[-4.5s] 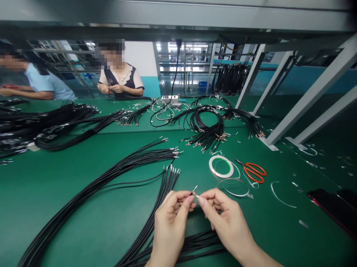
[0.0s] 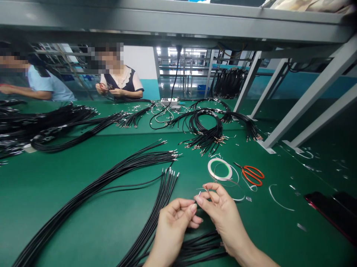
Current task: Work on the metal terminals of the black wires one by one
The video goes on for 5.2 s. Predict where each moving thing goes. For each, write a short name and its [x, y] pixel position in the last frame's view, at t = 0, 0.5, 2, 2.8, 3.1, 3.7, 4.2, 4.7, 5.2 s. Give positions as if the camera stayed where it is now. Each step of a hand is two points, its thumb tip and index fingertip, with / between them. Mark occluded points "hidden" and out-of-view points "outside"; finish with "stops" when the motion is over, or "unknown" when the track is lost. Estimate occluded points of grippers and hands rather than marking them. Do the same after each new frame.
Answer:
black wire with metal terminal: [196, 202] [194, 203] [199, 235] [199, 235] [199, 235] [199, 235] hidden hidden hidden
black wire with metal terminal: hidden hidden [174, 189] [194, 202] [194, 204] [193, 203] [193, 210] [184, 204] [181, 205]
strip of copper foil tape with white backing: [211, 195] [204, 192] [201, 194] [212, 186] [210, 188] [211, 188] [210, 193] [196, 203] [194, 208]
left hand: [198, 205]/[196, 207] [197, 206]/[197, 210] [178, 206]/[179, 207] [193, 208]/[193, 216] [193, 208]/[193, 224] [191, 206]/[194, 220] [198, 208]/[200, 209] [194, 203]/[192, 199] [192, 203]/[193, 208]
right hand: [201, 196]/[207, 187] [201, 193]/[204, 185] [201, 192]/[194, 184] [205, 189]/[211, 172] [197, 196]/[207, 174] [198, 194]/[207, 174] [196, 199]/[205, 178] [200, 203]/[192, 194] [195, 209]/[189, 189]

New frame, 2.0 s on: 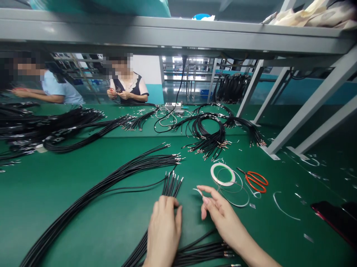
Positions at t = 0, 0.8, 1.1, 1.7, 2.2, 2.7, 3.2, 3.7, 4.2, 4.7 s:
black wire with metal terminal: [178, 192] [198, 206] [197, 207] [196, 207] [197, 213] [188, 207] [185, 208] [185, 212] [187, 204] [194, 205]
strip of copper foil tape with white backing: [204, 198] [216, 190] [213, 192] [215, 192] [213, 198] [200, 206] [197, 212] [199, 209] [213, 195] [213, 195]
left hand: [182, 209]/[182, 211] [196, 211]/[196, 220] [196, 211]/[197, 228] [194, 210]/[197, 224] [202, 212]/[203, 213] [198, 206]/[195, 202] [196, 206]/[197, 212] [193, 208]/[198, 208] [193, 208]/[194, 192] [194, 214]/[198, 203]
right hand: [205, 196]/[198, 188] [208, 192]/[214, 177] [201, 199]/[210, 178] [202, 197]/[210, 178] [200, 202]/[209, 182] [203, 207]/[196, 197] [198, 212]/[193, 192] [199, 211]/[191, 199] [204, 201]/[198, 199] [205, 210]/[198, 211]

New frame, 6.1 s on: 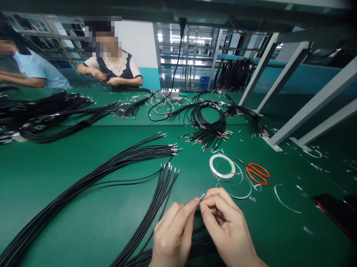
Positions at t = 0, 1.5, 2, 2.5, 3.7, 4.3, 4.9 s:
black wire with metal terminal: [198, 202] [192, 197] [191, 198] [192, 198] [192, 205] [193, 206] [198, 206]
left hand: [191, 212]/[200, 201] [195, 198]/[194, 195] [195, 201]/[190, 197] [195, 200]/[192, 201] [193, 201]/[194, 222] [194, 205]/[193, 223] [201, 209]/[201, 212]
right hand: [204, 205]/[201, 215] [201, 205]/[192, 196] [201, 200]/[197, 201] [200, 201]/[198, 206] [200, 202]/[196, 211] [199, 203]/[195, 209] [212, 184]/[210, 177]

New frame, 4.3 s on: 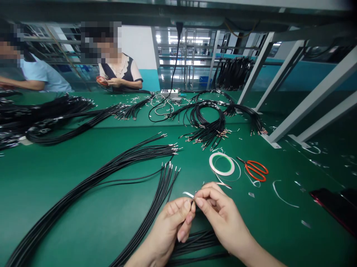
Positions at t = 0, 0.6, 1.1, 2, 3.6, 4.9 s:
strip of copper foil tape with white backing: [220, 183] [212, 181] [211, 188] [210, 188] [201, 189] [214, 183]
left hand: [194, 200]/[193, 217] [201, 205]/[201, 207] [199, 205]/[198, 206] [196, 202]/[198, 215] [203, 219]/[209, 219] [188, 200]/[192, 205]
right hand: [199, 198]/[195, 204] [211, 181]/[209, 174] [202, 191]/[209, 176] [199, 193]/[205, 176] [205, 191]/[203, 172] [192, 202]/[185, 201]

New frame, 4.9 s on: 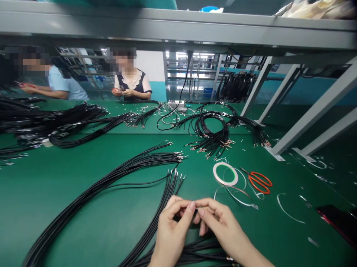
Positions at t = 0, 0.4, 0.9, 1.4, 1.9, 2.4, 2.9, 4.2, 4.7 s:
black wire with metal terminal: hidden hidden [181, 192] [187, 192] [201, 205] [197, 203] [201, 212] [190, 200] [194, 197]
strip of copper foil tape with white backing: [219, 190] [219, 189] [216, 186] [219, 189] [218, 187] [212, 191] [214, 223] [203, 195] [207, 190]
left hand: [194, 205]/[198, 211] [186, 202]/[187, 197] [174, 205]/[176, 209] [181, 201]/[181, 200] [198, 211]/[198, 226] [196, 209]/[199, 217] [205, 217]/[202, 230] [193, 210]/[194, 213] [194, 210]/[191, 207]
right hand: [198, 207]/[191, 206] [203, 200]/[200, 207] [215, 187]/[214, 184] [214, 188]/[215, 181] [216, 190]/[215, 182] [217, 192]/[210, 181] [222, 188]/[209, 185] [256, 180]/[254, 176] [259, 183]/[253, 176]

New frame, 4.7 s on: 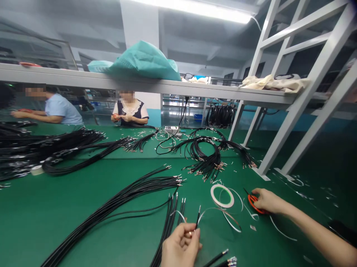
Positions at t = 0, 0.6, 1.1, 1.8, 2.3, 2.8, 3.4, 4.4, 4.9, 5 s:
black wire with metal terminal: [198, 217] [198, 224] [201, 227] [202, 225] [201, 225] [202, 224] [210, 234] [217, 250] [205, 222] [208, 223]
strip of copper foil tape with white backing: [209, 209] [183, 222] [202, 221] [205, 231] [205, 231] [209, 214] [208, 212] [209, 222] [227, 227] [224, 233]
orange-handled scissors: [253, 201] [212, 219] [215, 218] [218, 239] [218, 238] [251, 205] hidden [258, 193] stops
left hand: [200, 228]/[196, 230] [202, 231]/[199, 235] [206, 235]/[206, 247] [205, 231]/[205, 243] [204, 232]/[205, 243] [205, 234]/[202, 239] [207, 241]/[208, 246] [214, 250]/[219, 251] [210, 223]/[212, 220] [211, 225]/[212, 226]
right hand: [253, 202]/[247, 196] [199, 218]/[208, 204] [206, 216]/[204, 205] [213, 244]/[211, 224] [214, 235]/[215, 232] [247, 202]/[249, 196] [237, 187]/[232, 180] [211, 210]/[208, 213] [225, 214]/[226, 221] [220, 220]/[222, 230]

